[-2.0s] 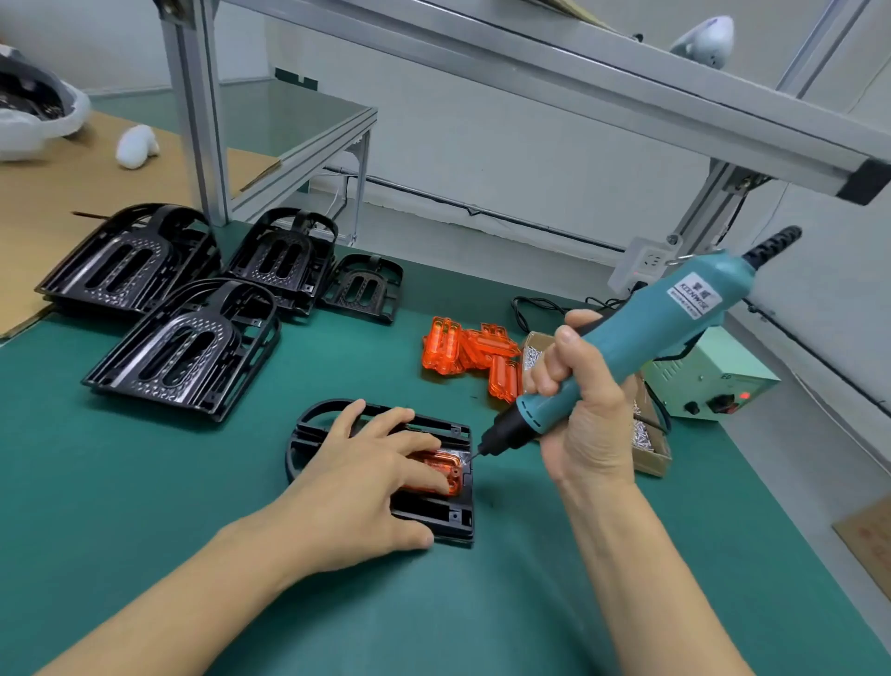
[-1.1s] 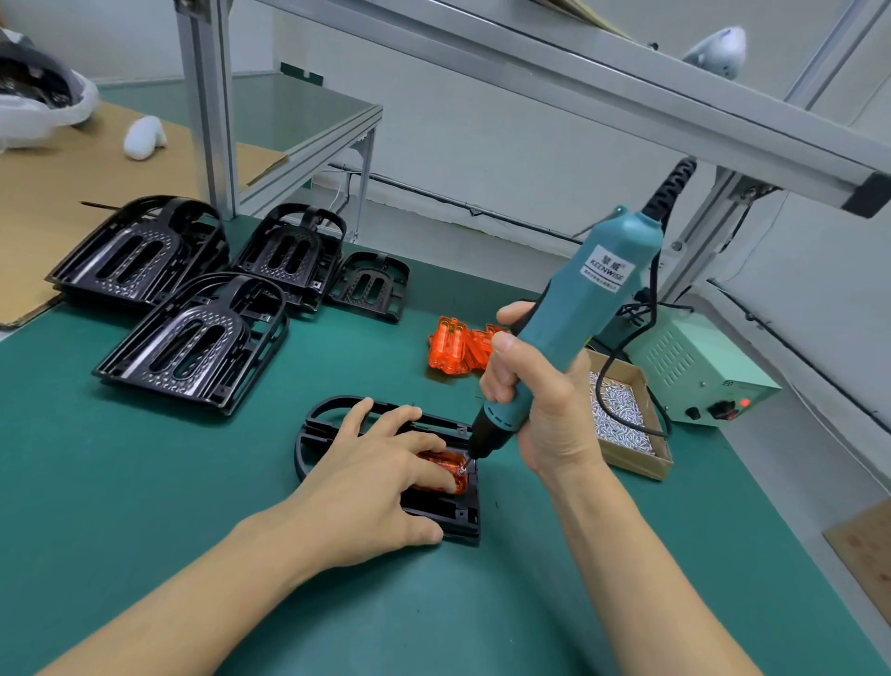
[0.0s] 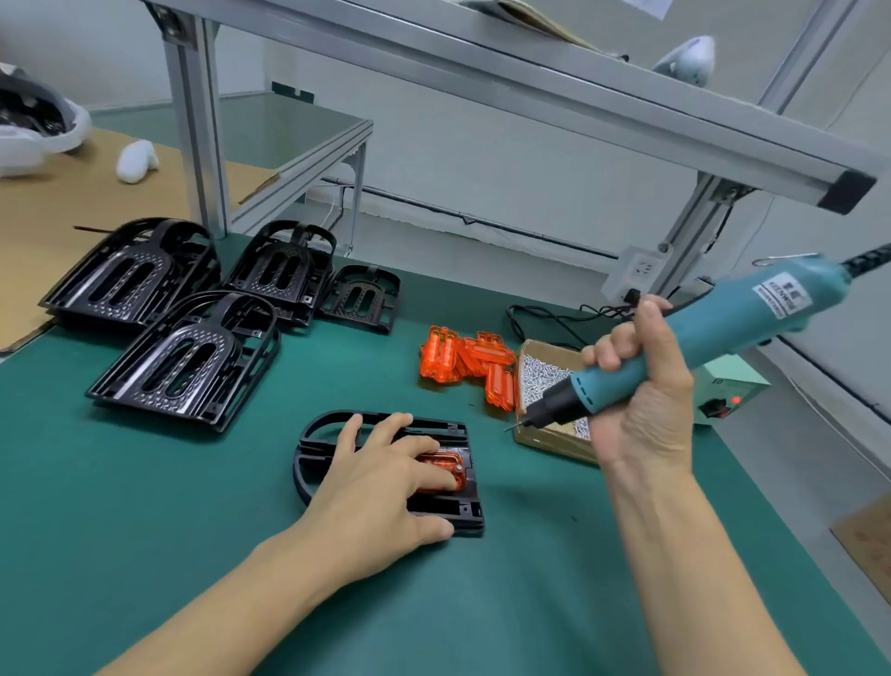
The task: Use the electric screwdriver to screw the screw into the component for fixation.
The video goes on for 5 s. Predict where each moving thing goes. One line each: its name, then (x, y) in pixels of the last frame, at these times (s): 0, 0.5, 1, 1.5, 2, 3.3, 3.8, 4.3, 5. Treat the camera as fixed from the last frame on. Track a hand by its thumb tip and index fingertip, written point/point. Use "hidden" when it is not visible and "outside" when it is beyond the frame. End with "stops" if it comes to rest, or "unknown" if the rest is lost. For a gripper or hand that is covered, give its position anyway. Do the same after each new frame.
teal electric screwdriver: (689, 339) (778, 368) (784, 389) (769, 390) (762, 376) (710, 363) (603, 342) (531, 326) (466, 302)
small silver screw: hidden hidden hidden hidden (502, 410) (470, 428) (421, 456) (396, 456) (384, 461)
left hand: (464, 519)/(469, 469) (539, 409)/(543, 407) (535, 391)/(544, 390) (557, 384)/(566, 398) (509, 421)/(514, 405) (467, 435)/(479, 432) (415, 542)/(409, 407) (413, 526)/(399, 385) (409, 528)/(402, 391)
right hand: (630, 303)/(646, 306) (697, 335)/(717, 339) (706, 355)/(724, 361) (694, 356)/(714, 362) (720, 326)/(740, 333) (645, 327)/(664, 317) (525, 329)/(543, 318) (457, 327)/(470, 318) (390, 342)/(390, 320)

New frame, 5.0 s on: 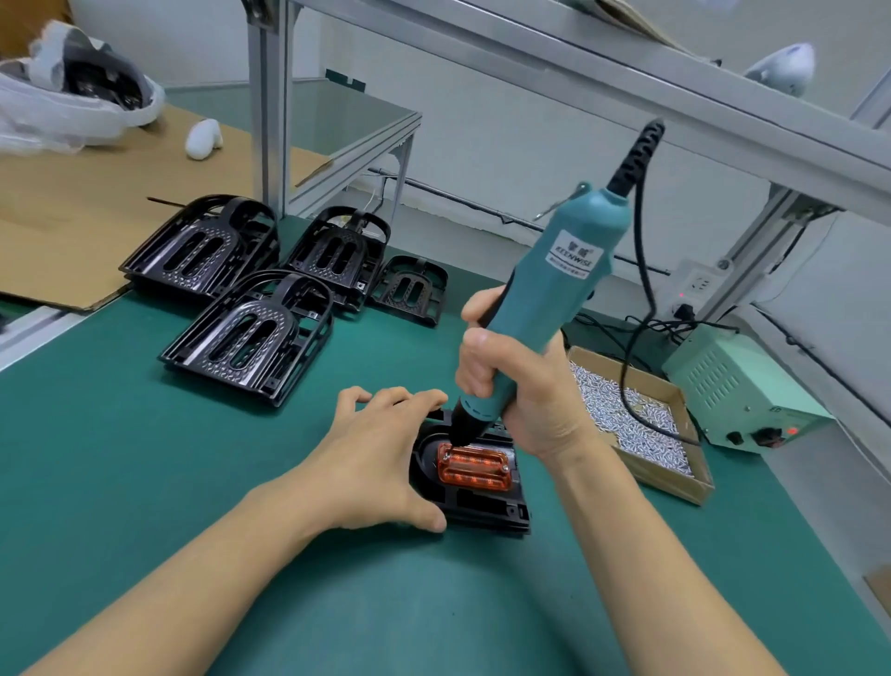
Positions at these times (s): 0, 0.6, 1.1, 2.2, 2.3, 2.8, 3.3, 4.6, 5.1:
teal electric screwdriver: (543, 304) (509, 294) (514, 293) (542, 293) (539, 293) (514, 296) (536, 308) (759, 261) (736, 506)
black bracket with orange reflector: (440, 470) (439, 470) (437, 470) (439, 470) (440, 471) (439, 470) (439, 469) (449, 479) (456, 479)
left hand: (454, 522)/(454, 385) (451, 520)/(446, 390) (454, 522)/(450, 396) (455, 520)/(453, 401) (454, 522)/(455, 402) (453, 520)/(448, 403) (453, 521)/(448, 400) (450, 531)/(463, 416) (449, 539)/(471, 399)
right hand: (461, 337)/(464, 314) (438, 321)/(448, 305) (441, 325)/(449, 297) (469, 307)/(483, 299) (463, 310)/(478, 299) (443, 322)/(457, 304) (458, 326)/(479, 342) (689, 231)/(708, 245) (681, 466)/(700, 475)

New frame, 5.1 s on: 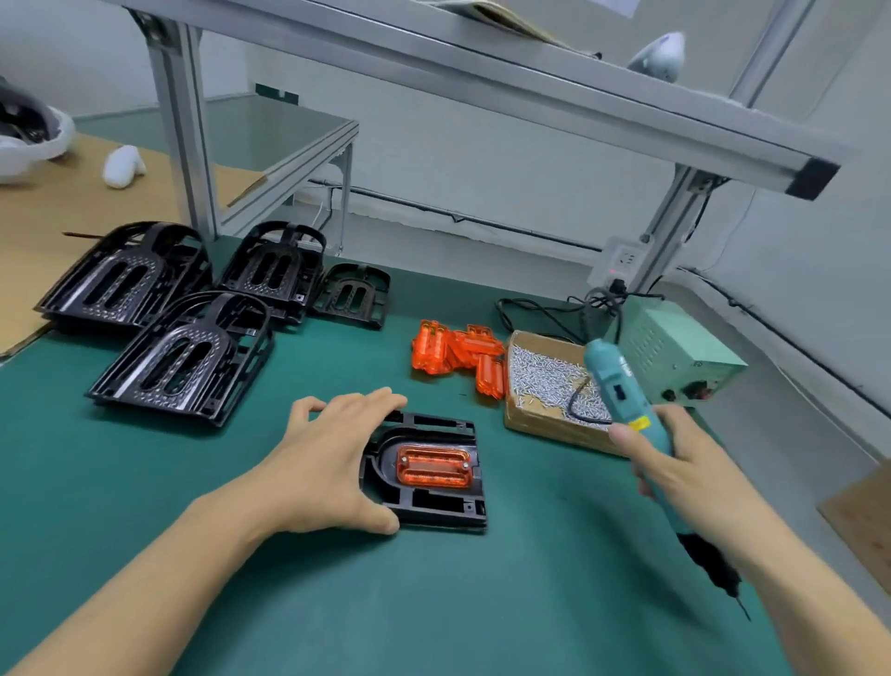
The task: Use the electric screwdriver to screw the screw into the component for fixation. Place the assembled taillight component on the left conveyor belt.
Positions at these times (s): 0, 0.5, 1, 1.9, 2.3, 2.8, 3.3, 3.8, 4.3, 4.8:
teal electric screwdriver: (654, 453) (615, 502) (595, 489) stops
black bracket with orange reflector: (401, 468) (398, 465) (384, 443) (350, 375) (250, 353) outside outside outside outside outside
small silver screw: (404, 461) (404, 461) (390, 439) (344, 363) (238, 349) hidden hidden hidden hidden hidden
left hand: (402, 527)/(412, 391) (404, 522)/(407, 383) (378, 506)/(404, 359) (278, 396)/(220, 303) (245, 392)/(138, 312) outside outside outside outside outside
right hand: (607, 425)/(626, 431) (551, 475)/(579, 450) (524, 447)/(542, 396) (391, 376)/(392, 331) (295, 369)/(301, 316) (1, 374)/(18, 291) outside outside outside outside

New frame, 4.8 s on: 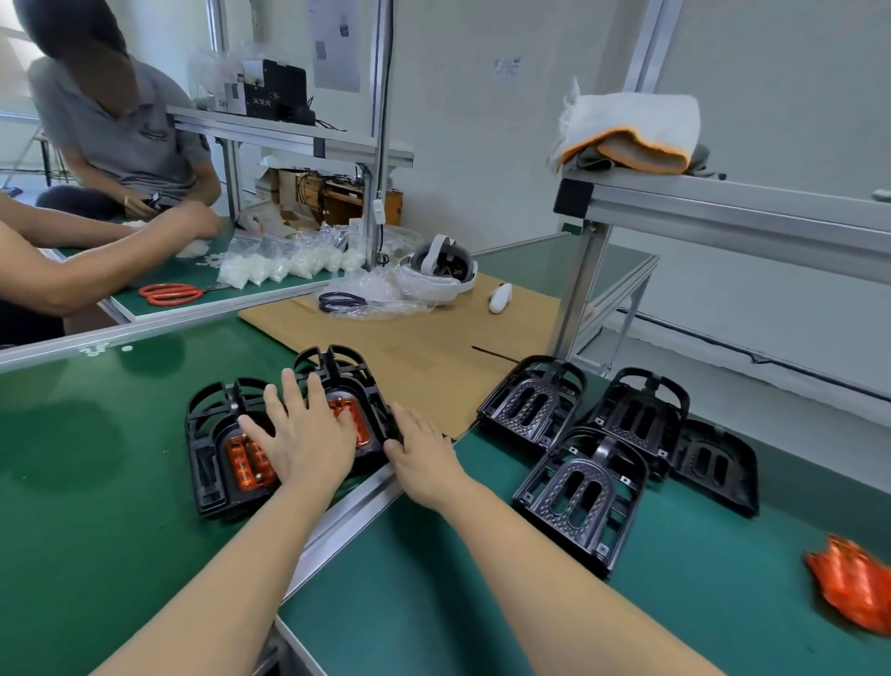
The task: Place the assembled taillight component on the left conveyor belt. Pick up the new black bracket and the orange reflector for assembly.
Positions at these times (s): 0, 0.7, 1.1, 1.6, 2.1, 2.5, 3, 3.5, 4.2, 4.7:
black plastic bracket: (583, 495) (583, 495) (583, 495) (583, 495) (612, 497) (766, 523) outside outside outside outside
orange reflector: (846, 578) (846, 578) (846, 578) (846, 578) (846, 578) (846, 578) (846, 578) (846, 578) (839, 558) outside
left hand: (337, 405)/(306, 368) (359, 430)/(336, 385) (447, 421)/(431, 371) (556, 471)/(538, 441) (565, 466)/(539, 426) (719, 524)/(676, 473) (843, 543)/(803, 527) (741, 624)/(751, 585) (769, 636)/(757, 573) (801, 606)/(794, 567)
right hand: (390, 436)/(394, 398) (404, 469)/(399, 420) (490, 469)/(488, 404) (628, 521)/(656, 474) (625, 519)/(655, 472) (800, 586)/(831, 514) outside outside/(808, 667) (812, 550)/(877, 559) outside

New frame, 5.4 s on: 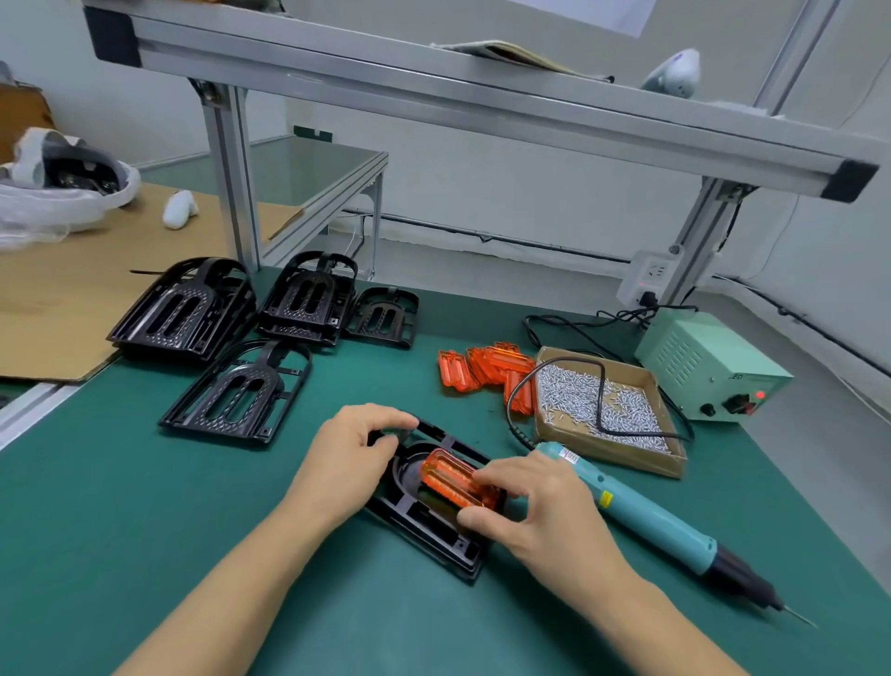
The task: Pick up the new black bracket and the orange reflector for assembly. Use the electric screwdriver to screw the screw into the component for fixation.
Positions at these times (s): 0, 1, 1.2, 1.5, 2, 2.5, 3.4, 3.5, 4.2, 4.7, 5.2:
teal electric screwdriver: (654, 523) (654, 523) (654, 523) (653, 520) (667, 506) (813, 419) (778, 407) (780, 409) (772, 378) (713, 363) (691, 353)
black plastic bracket: (432, 492) (426, 507) (413, 490) (416, 492) (420, 491) (408, 488) stops
orange reflector: (458, 482) (447, 506) (444, 489) (445, 491) (445, 491) hidden hidden hidden (446, 493) stops
small silver screw: hidden hidden hidden hidden hidden hidden hidden hidden (516, 396) (462, 430) (470, 425)
left hand: (389, 434)/(422, 421) (429, 469)/(442, 458) (424, 459)/(428, 439) (430, 463)/(433, 446) (433, 456)/(436, 441) (565, 397)/(571, 398) (594, 423)/(600, 426) (591, 417)/(601, 420) (515, 407)/(520, 392) (466, 428)/(467, 415) (469, 439)/(475, 425)
right hand: (451, 513)/(464, 482) (459, 527)/(456, 479) (496, 501)/(494, 451) (586, 524)/(600, 447) (624, 511)/(613, 473) (736, 411)/(755, 384) (696, 396)/(726, 383) (695, 395)/(728, 383) (695, 354)/(720, 346) (662, 318)/(683, 326) (641, 310)/(667, 317)

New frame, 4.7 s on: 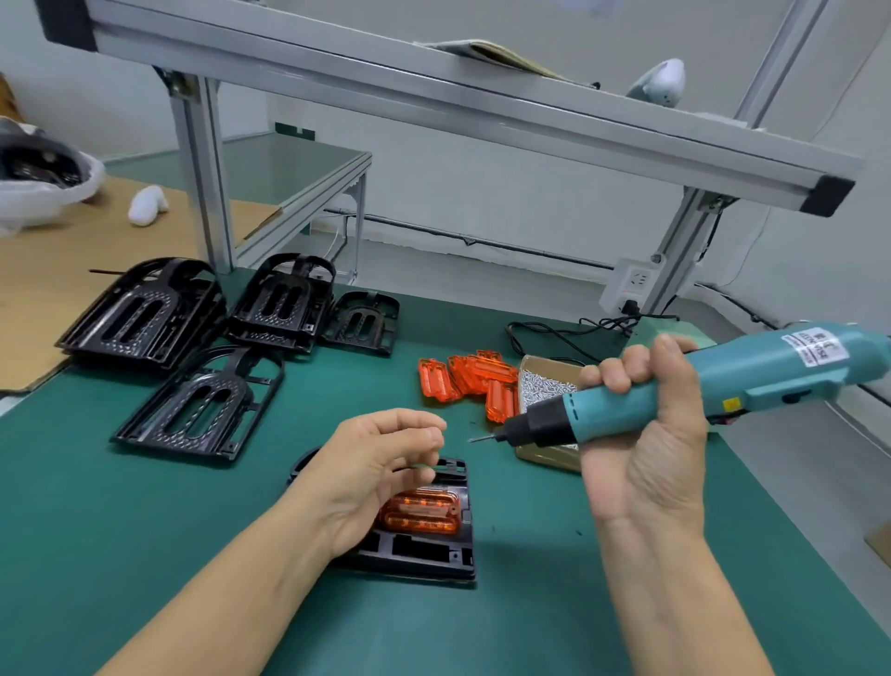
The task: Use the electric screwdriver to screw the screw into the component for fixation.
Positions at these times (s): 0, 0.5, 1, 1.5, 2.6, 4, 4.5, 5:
teal electric screwdriver: (703, 385) (678, 376) (685, 378) (679, 388) (670, 387) (666, 391) (620, 388) (576, 379)
small silver screw: (440, 447) (449, 444) (454, 451) (455, 449) (438, 453) (450, 449) (462, 494) (452, 505)
left hand: (444, 445)/(446, 432) (447, 459)/(454, 443) (452, 466)/(460, 453) (449, 459)/(458, 452) (437, 470)/(447, 450) (448, 462)/(456, 451) (449, 534)/(450, 510) (450, 569)/(465, 523)
right hand: (648, 335)/(671, 344) (627, 326)/(655, 334) (626, 335)/(657, 335) (617, 347)/(645, 341) (622, 338)/(647, 342) (609, 348)/(639, 344) (563, 364)/(583, 353) (518, 370)/(538, 355)

